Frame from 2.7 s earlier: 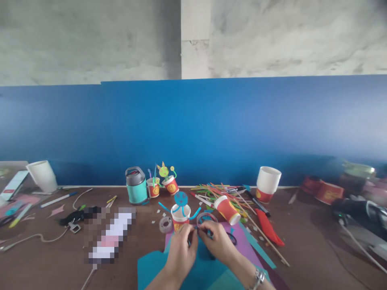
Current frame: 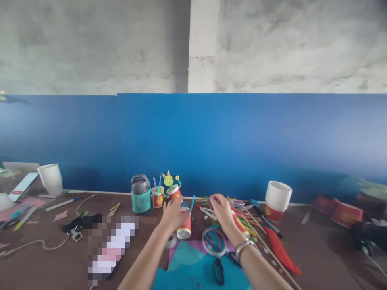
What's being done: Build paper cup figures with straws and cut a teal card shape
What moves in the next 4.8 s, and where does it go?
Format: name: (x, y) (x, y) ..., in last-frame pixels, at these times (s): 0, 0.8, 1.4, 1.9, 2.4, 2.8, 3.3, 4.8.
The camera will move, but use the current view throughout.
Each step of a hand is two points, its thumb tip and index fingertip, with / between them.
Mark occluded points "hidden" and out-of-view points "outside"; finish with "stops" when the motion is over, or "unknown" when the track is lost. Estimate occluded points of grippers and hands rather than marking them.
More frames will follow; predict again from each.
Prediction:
red paper cup figure with blue head and straw arms: (184, 223) (197, 228) (190, 248) (199, 262) (200, 263) stops
left hand: (186, 209)/(185, 200) (195, 233)/(199, 220) (194, 217)/(192, 218) (204, 230)/(202, 235) stops
right hand: (211, 199)/(210, 201) (208, 234)/(207, 232) (208, 242)/(207, 241) (211, 216)/(210, 217) (208, 219)/(207, 220) (207, 219)/(204, 221) (208, 216)/(207, 217) (208, 223)/(205, 210)

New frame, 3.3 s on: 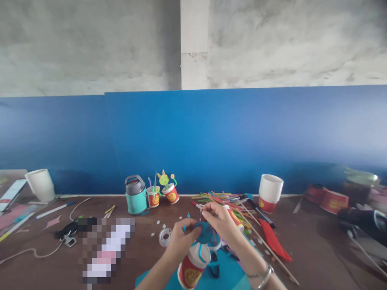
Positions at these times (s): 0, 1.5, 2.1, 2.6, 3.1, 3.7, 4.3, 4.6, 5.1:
red paper cup figure with blue head and straw arms: (194, 260) (194, 260) (178, 226) (179, 230) (179, 230) (182, 217) stops
left hand: (201, 228)/(202, 231) (200, 226)/(199, 231) (171, 206)/(170, 204) (173, 207)/(170, 203) (169, 207)/(163, 202) (165, 208)/(160, 200) (181, 220)/(178, 214) (184, 238)/(183, 235) (188, 243)/(188, 240)
right hand: (202, 212)/(201, 214) (202, 219)/(199, 206) (201, 275)/(194, 264) (203, 277)/(192, 274) unknown

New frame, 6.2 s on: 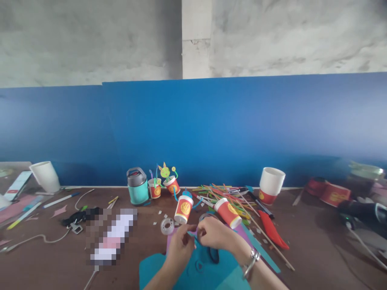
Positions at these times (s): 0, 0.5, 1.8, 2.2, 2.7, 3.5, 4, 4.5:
small purple paper ear: (192, 234) (192, 233) (188, 225) (190, 224) (188, 223) (186, 222) (191, 228) (191, 229)
left hand: (193, 239)/(197, 231) (195, 227)/(189, 235) (193, 227)/(188, 227) (191, 227)/(193, 227) (188, 226)/(192, 232) (183, 220)/(188, 224) (190, 227)/(186, 211) (192, 232)/(187, 210)

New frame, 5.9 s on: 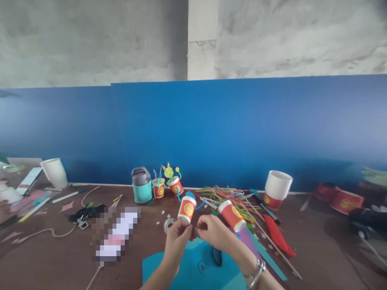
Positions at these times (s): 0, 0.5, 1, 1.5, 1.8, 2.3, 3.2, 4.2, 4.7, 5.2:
red paper cup figure with blue head and straw arms: (187, 208) (187, 208) (187, 208) (187, 208) (187, 208) (187, 208) (187, 207) (202, 224) (202, 224) (206, 227)
small purple paper ear: (193, 228) (194, 228) (192, 225) (191, 225) (191, 223) (191, 223) (200, 214) (217, 192) stops
left hand: (194, 224)/(191, 232) (194, 224)/(191, 233) (188, 220)/(188, 227) (190, 222)/(191, 232) (189, 222)/(190, 229) (190, 222)/(191, 231) (185, 213)/(180, 207) (202, 236)/(196, 214) (203, 236)/(196, 214) (206, 244)/(201, 219)
right hand: (198, 230)/(199, 234) (199, 230)/(197, 235) (196, 222)/(195, 229) (194, 224)/(192, 233) (193, 225)/(191, 232) (194, 226)/(192, 233) (203, 216)/(200, 219) (223, 195)/(223, 199) (220, 196)/(221, 199) (219, 199)/(221, 193)

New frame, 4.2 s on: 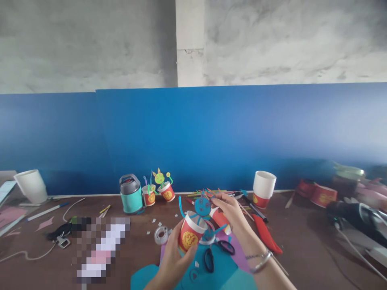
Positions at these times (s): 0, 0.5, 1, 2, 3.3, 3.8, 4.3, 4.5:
red paper cup figure with blue head and straw arms: (193, 230) (193, 230) (197, 233) (184, 226) (198, 243) (198, 242) (192, 244) (190, 243)
small purple paper ear: hidden hidden hidden (176, 192) (187, 205) stops
small purple paper ear: (207, 195) (207, 196) (205, 195) (184, 190) (195, 204) hidden hidden hidden
left hand: (193, 242)/(187, 220) (194, 242)/(187, 220) (198, 250)/(192, 224) (194, 240)/(177, 213) (187, 229)/(187, 234) (184, 227)/(187, 227) (196, 245)/(191, 222) (193, 240)/(188, 219)
right hand: (212, 199)/(212, 202) (210, 199)/(211, 202) (209, 202)/(211, 196) (194, 210)/(192, 209) (190, 228)/(191, 229) (193, 211)/(195, 219) (189, 216)/(194, 223) (189, 215)/(194, 225)

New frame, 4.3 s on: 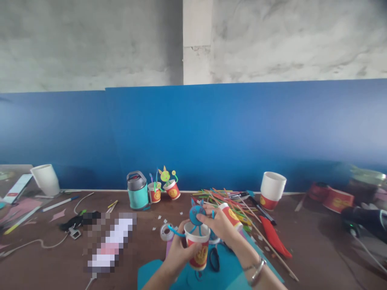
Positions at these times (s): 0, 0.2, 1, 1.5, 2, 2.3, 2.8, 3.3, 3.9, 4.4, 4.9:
red paper cup figure with blue head and straw arms: (198, 242) (196, 242) (197, 244) (190, 232) (194, 240) (195, 241) (193, 234) (189, 224) (186, 224) (190, 224) (190, 224)
large thin tape roll: (212, 234) (212, 234) (212, 234) (212, 234) (212, 234) (212, 234) (212, 234) (208, 231) (205, 228) (208, 229) (212, 223)
small purple paper ear: (193, 202) (193, 203) (193, 205) (179, 198) (192, 200) (192, 201) (188, 199) (180, 193) hidden hidden hidden
small purple paper ear: hidden hidden (201, 206) (187, 195) (201, 199) (200, 201) (197, 199) (186, 191) hidden hidden hidden
left hand: (202, 243)/(197, 220) (199, 238)/(194, 218) (199, 240)/(196, 218) (191, 230)/(183, 209) (201, 241)/(193, 212) (201, 242)/(195, 214) (196, 234)/(191, 214) (185, 221)/(188, 218) (185, 232)/(186, 236) (199, 277)/(200, 273) (197, 256)/(198, 231)
right hand: (195, 215)/(200, 222) (195, 214)/(200, 224) (194, 216)/(200, 227) (198, 211)/(198, 210) (202, 228)/(194, 225) (198, 227)/(195, 226) (198, 210)/(199, 215) unknown

